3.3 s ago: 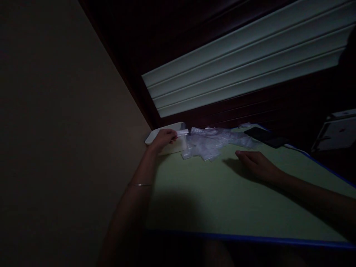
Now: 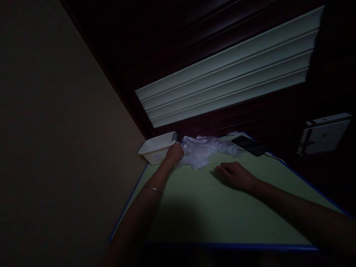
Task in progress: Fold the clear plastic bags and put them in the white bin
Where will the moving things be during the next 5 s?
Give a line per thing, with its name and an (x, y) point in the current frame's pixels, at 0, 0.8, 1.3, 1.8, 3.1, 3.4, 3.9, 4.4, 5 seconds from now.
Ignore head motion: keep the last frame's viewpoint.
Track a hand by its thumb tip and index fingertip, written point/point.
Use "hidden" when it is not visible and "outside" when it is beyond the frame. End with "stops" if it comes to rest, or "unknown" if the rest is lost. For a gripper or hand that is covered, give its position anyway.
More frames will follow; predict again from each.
clear plastic bag: hidden (203, 152) (212, 165) (215, 168) (211, 178) (214, 183) (218, 191) (217, 187) (217, 177)
right hand: (217, 167)/(224, 177) (218, 163)/(224, 146) (221, 160)/(224, 170) unknown

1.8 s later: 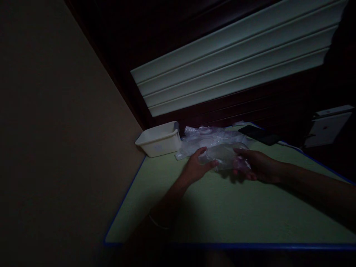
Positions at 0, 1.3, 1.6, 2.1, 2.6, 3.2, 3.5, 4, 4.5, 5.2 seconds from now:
clear plastic bag: (224, 159) (219, 170) (223, 175) (227, 183) (226, 180) (226, 169) (226, 169) (232, 174) (236, 183) (240, 180)
left hand: (217, 162)/(208, 149) (195, 145)/(196, 147) (209, 161)/(205, 153) (209, 160)/(208, 155) (200, 154)/(199, 144) (258, 213)/(245, 178) (241, 197)/(242, 184) (264, 214)/(245, 196) (254, 204)/(242, 194) (245, 199)/(244, 197)

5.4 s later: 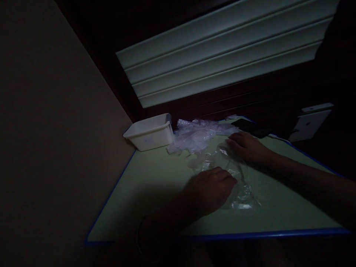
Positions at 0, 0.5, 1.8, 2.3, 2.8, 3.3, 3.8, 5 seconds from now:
clear plastic bag: (230, 171) (233, 180) (229, 178) (228, 177) (228, 177) (229, 178) (228, 176) (225, 176)
left hand: (232, 188)/(235, 185) (237, 190)/(222, 174) (237, 189)/(217, 162) (232, 185)/(215, 158) stops
right hand: (228, 141)/(227, 142) (231, 161)/(230, 165) (223, 161)/(215, 150) (222, 163)/(217, 151) (221, 164)/(216, 158) (220, 159)/(213, 149) (230, 153)/(222, 137) (232, 151)/(226, 131)

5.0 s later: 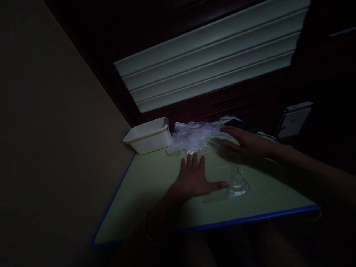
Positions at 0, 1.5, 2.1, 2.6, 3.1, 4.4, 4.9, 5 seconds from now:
left hand: (223, 186)/(203, 157) (224, 176)/(207, 152) (235, 211)/(219, 174) (199, 171)/(198, 162) (199, 164)/(199, 156) (203, 166)/(207, 157) stops
right hand: (226, 149)/(219, 131) (212, 150)/(207, 141) (211, 150)/(205, 143) (211, 144)/(205, 139) (210, 153)/(201, 142) (245, 190)/(218, 166) (269, 213)/(231, 177) (240, 179)/(217, 155)

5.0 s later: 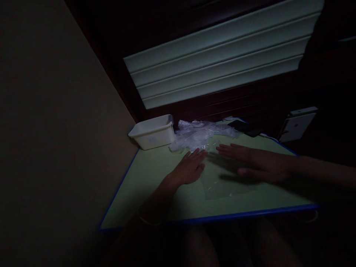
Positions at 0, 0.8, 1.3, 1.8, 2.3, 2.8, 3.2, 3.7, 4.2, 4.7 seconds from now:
left hand: (204, 165)/(208, 154) (190, 160)/(189, 160) (194, 164)/(194, 166) (188, 153)/(189, 157) (189, 148)/(189, 150) (195, 154)/(198, 154) (202, 163)/(206, 161) (204, 166)/(208, 161) (193, 155)/(193, 156) (192, 155)/(194, 152)
right hand: (241, 177)/(220, 153) (218, 153)/(214, 152) (219, 158)/(219, 159) (219, 172)/(205, 164) (216, 165)/(204, 151) (218, 141)/(211, 138) (218, 136)/(214, 136) (215, 153)/(208, 146) (214, 160)/(207, 156) (215, 162)/(207, 158)

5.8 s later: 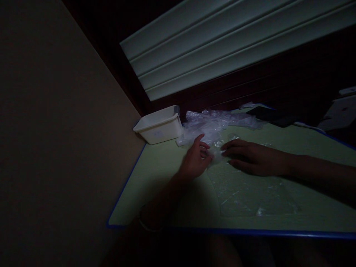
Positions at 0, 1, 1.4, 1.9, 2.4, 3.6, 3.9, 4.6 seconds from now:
left hand: (213, 157)/(205, 136) (207, 160)/(215, 152) (209, 163)/(217, 161) (208, 159)/(213, 153) (212, 155)/(209, 158) (205, 158)/(205, 156) (204, 159)/(205, 155) (208, 163)/(211, 154)
right hand: (232, 164)/(221, 157) (233, 163)/(220, 154) (234, 164)/(219, 155) (233, 166)/(217, 155) (233, 168)/(217, 154) (232, 166)/(217, 150) (232, 162)/(219, 148) (234, 163)/(220, 147)

